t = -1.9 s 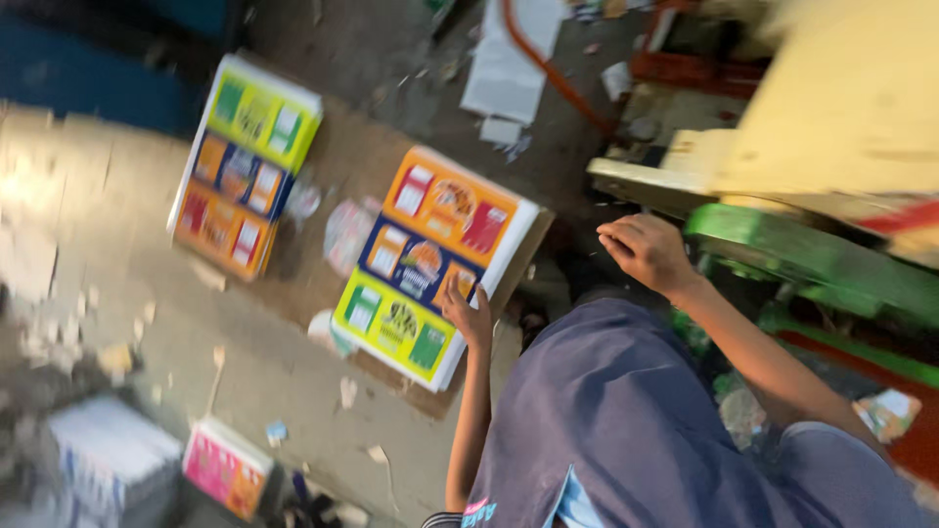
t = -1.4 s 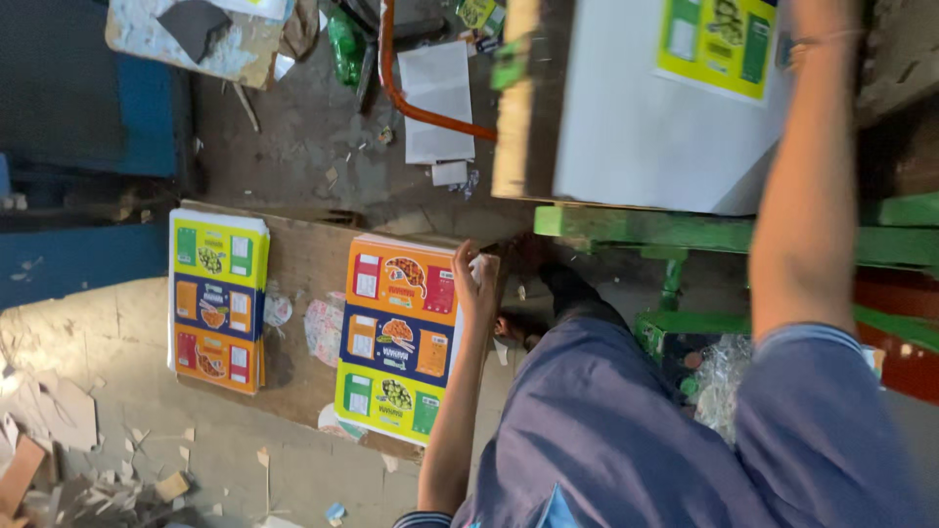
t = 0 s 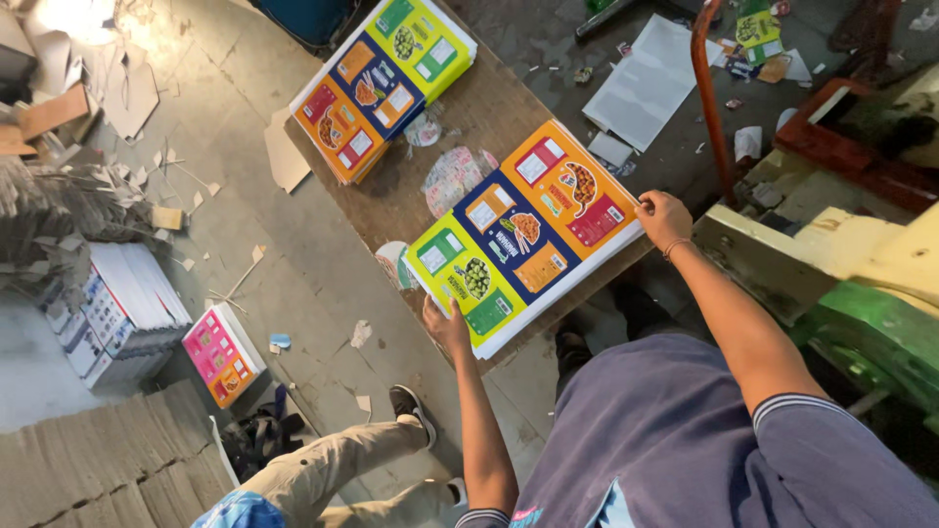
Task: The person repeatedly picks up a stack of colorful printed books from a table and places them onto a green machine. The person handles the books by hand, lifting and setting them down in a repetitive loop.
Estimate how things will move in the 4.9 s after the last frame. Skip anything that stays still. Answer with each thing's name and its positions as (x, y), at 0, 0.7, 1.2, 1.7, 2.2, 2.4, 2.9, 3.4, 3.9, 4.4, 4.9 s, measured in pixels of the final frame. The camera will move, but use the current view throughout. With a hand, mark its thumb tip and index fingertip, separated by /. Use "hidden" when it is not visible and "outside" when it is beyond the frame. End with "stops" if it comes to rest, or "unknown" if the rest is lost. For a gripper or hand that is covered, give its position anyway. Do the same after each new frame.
colorful printed sheet: hidden hidden outside (705, 213) (524, 236) (523, 238) (525, 237) (522, 242) (522, 242) hidden hidden
colorful printed sheet: hidden hidden outside outside hidden hidden hidden outside (619, 178) (514, 236) (523, 235)
left hand: (449, 293)/(420, 289) (641, 258)/(642, 236) (663, 245)/(663, 227) (542, 294)/(540, 286) (474, 301)/(468, 298) (446, 297)/(464, 299) (448, 307)/(453, 308) (501, 298)/(486, 292) (547, 261)/(523, 244) (449, 290)/(422, 288) (513, 336)/(468, 333)
right hand: (631, 199)/(636, 191) outside outside (593, 294)/(581, 289) (620, 305)/(626, 292) (626, 306)/(634, 295) (642, 294)/(649, 280) outside (747, 255)/(749, 244) (632, 201)/(641, 196) (605, 219)/(630, 198)

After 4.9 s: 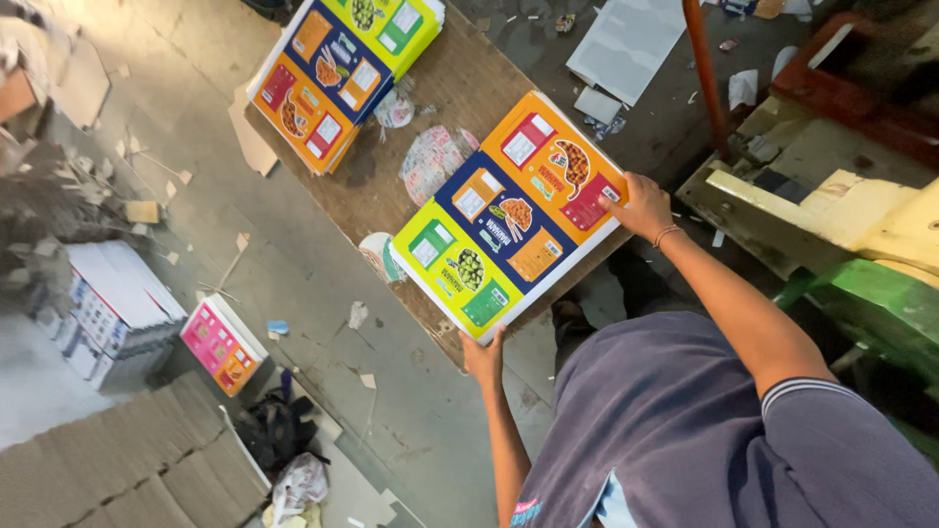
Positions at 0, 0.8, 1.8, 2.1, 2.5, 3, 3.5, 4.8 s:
colorful printed sheet: hidden outside (507, 221) (513, 221) (508, 218) (523, 216) (523, 216) hidden
colorful printed sheet: hidden hidden hidden hidden hidden hidden (858, 116) (508, 216)
left hand: (505, 320)/(460, 319) (542, 257)/(517, 235) (423, 279)/(396, 271) (453, 297)/(402, 299) (492, 340)/(447, 316) (486, 325)/(440, 301) (673, 180)/(664, 163) (446, 280)/(417, 276)
right hand: (595, 195)/(620, 170) outside (621, 174)/(625, 167) (628, 210)/(638, 168) (629, 199)/(628, 186) (648, 257)/(658, 205) (762, 153)/(815, 124) (615, 199)/(636, 173)

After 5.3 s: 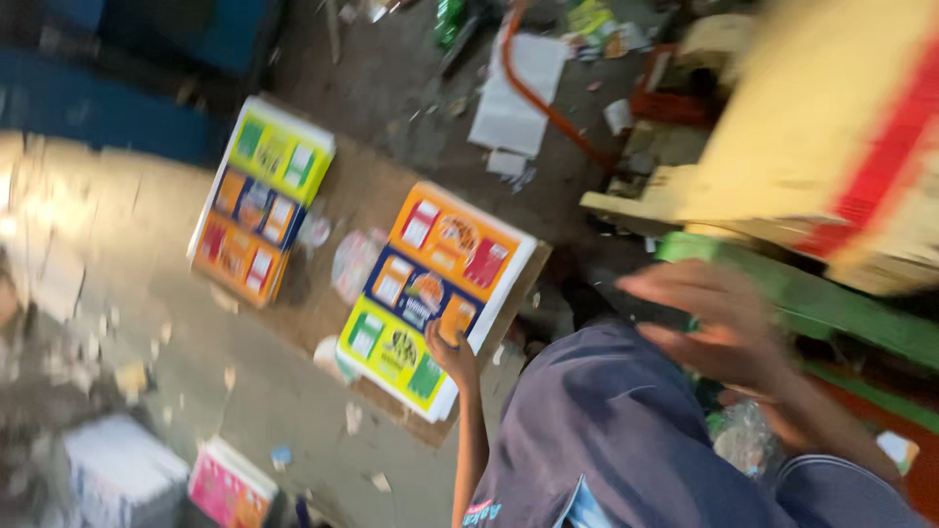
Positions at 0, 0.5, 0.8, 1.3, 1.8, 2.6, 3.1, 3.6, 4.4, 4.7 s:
colorful printed sheet: hidden (717, 127) (513, 178) (422, 299) (423, 295) (432, 300) (432, 300) (432, 300) hidden hidden
colorful printed sheet: hidden (766, 26) (766, 26) hidden hidden hidden (527, 111) (453, 298) (431, 293) (429, 299)
left hand: (456, 323)/(437, 315) (574, 233)/(566, 213) (450, 278)/(430, 273) (388, 383)/(359, 386) (404, 365)/(374, 373) (518, 298)/(509, 283) (525, 246)/(523, 235) (404, 385)/(400, 376) (395, 368)/(372, 372) (428, 358)/(399, 354)
right hand: (650, 315)/(660, 280) (651, 154)/(685, 135) (584, 255)/(593, 245) (509, 236)/(512, 223) (504, 242)/(508, 228) (776, 175)/(782, 159) (584, 248)/(579, 220) (546, 243)/(542, 235) (528, 252)/(531, 234) (525, 267)/(522, 249)

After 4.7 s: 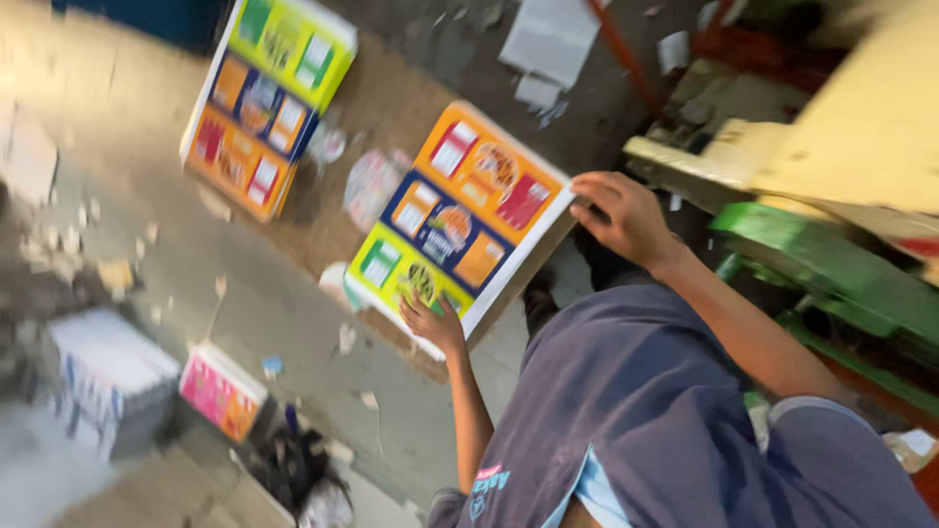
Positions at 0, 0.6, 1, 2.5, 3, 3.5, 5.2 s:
colorful printed sheet: hidden hidden (726, 188) (459, 228) (462, 235) (462, 235) hidden
colorful printed sheet: hidden outside outside hidden (713, 52) (468, 251) (464, 237)
left hand: (440, 295)/(410, 287) (590, 215)/(592, 188) (569, 292)/(549, 264) (450, 320)/(436, 324) (584, 207)/(568, 185) (388, 306)/(361, 305) (543, 266)/(513, 232)
right hand: (577, 211)/(578, 190) outside (598, 305)/(609, 265) (856, 294)/(918, 219) (670, 183)/(662, 163) (586, 191)/(588, 183) outside

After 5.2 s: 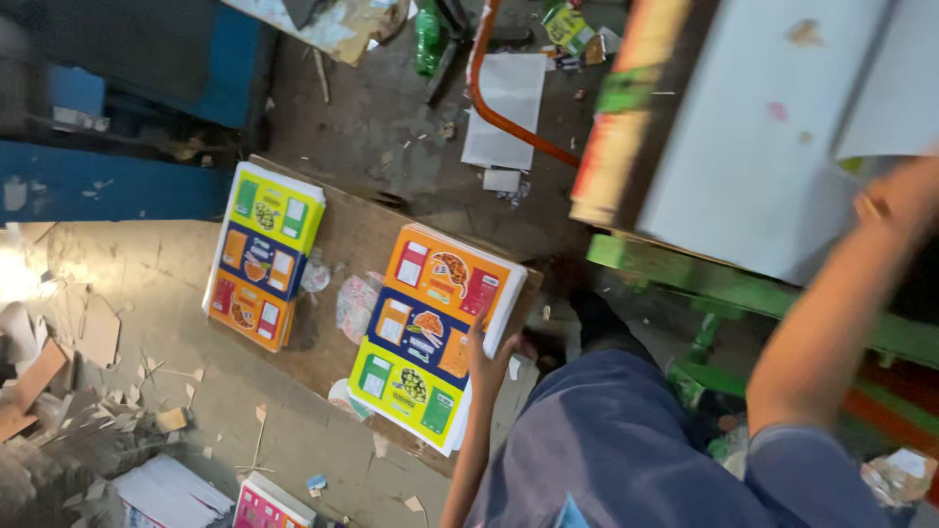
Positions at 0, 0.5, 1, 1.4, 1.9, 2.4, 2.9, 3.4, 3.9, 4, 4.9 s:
colorful printed sheet: (892, 88) (589, 202) (423, 315) (422, 339) (426, 338) (426, 338) (426, 338) (426, 338) (426, 338) (426, 338) hidden
colorful printed sheet: hidden (708, 55) hidden hidden hidden (918, 121) (669, 233) (435, 321) (443, 321) (444, 323) (429, 339)
colorful printed sheet: hidden hidden hidden hidden hidden hidden (725, 105) hidden hidden hidden (789, 84)
left hand: (513, 340)/(479, 316) (528, 352)/(487, 327) (408, 398)/(392, 397) (402, 406)/(387, 407) (408, 411)/(377, 433) (524, 317)/(513, 302) (518, 371)/(473, 362) (419, 426)/(415, 412) (428, 418)/(431, 413) (434, 426)/(431, 418) (450, 370)/(441, 359)
right hand: (827, 99)/(904, 53) (537, 319)/(553, 276) (515, 341)/(511, 314) (535, 337)/(533, 317) (540, 354)/(529, 325) (857, 81)/outside (528, 367)/(531, 333) (472, 407)/(466, 379) (537, 325)/(538, 281) (535, 322)/(535, 279) (762, 97)/(789, 54)

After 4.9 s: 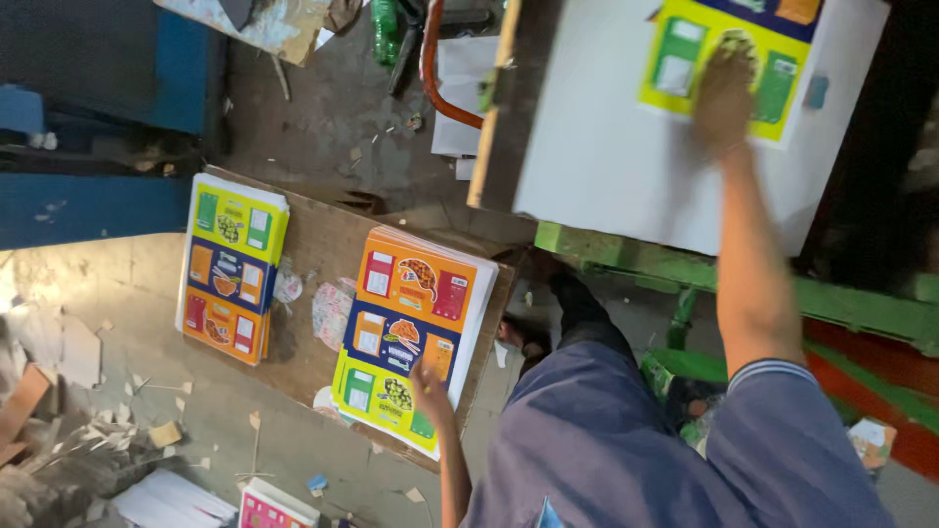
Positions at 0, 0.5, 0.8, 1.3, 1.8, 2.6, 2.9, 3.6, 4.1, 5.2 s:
colorful printed sheet: (734, 51) (445, 290) (406, 330) (405, 333) (403, 335) (391, 348) (391, 348) (391, 348) (391, 348) hidden
colorful printed sheet: hidden (709, 40) hidden hidden hidden (722, 83) (397, 220) (331, 421) (426, 343) (411, 333)
left hand: (430, 367)/(420, 356) (388, 385)/(370, 381) (373, 410)/(354, 416) (445, 411)/(402, 441) (453, 426)/(406, 429) (505, 315)/(465, 284) (459, 365)/(432, 355) (397, 461)/(383, 456) (432, 467)/(417, 454) (446, 411)/(409, 442)
right hand: (711, 66)/(733, 19) (560, 270)/(559, 271) (469, 267)/(474, 247) (476, 275)/(475, 244) (479, 311)/(470, 265) (620, 194)/(674, 178) (488, 402)/(485, 339) (451, 410)/(436, 365) (510, 263)/(480, 266) (483, 274)/(480, 235)

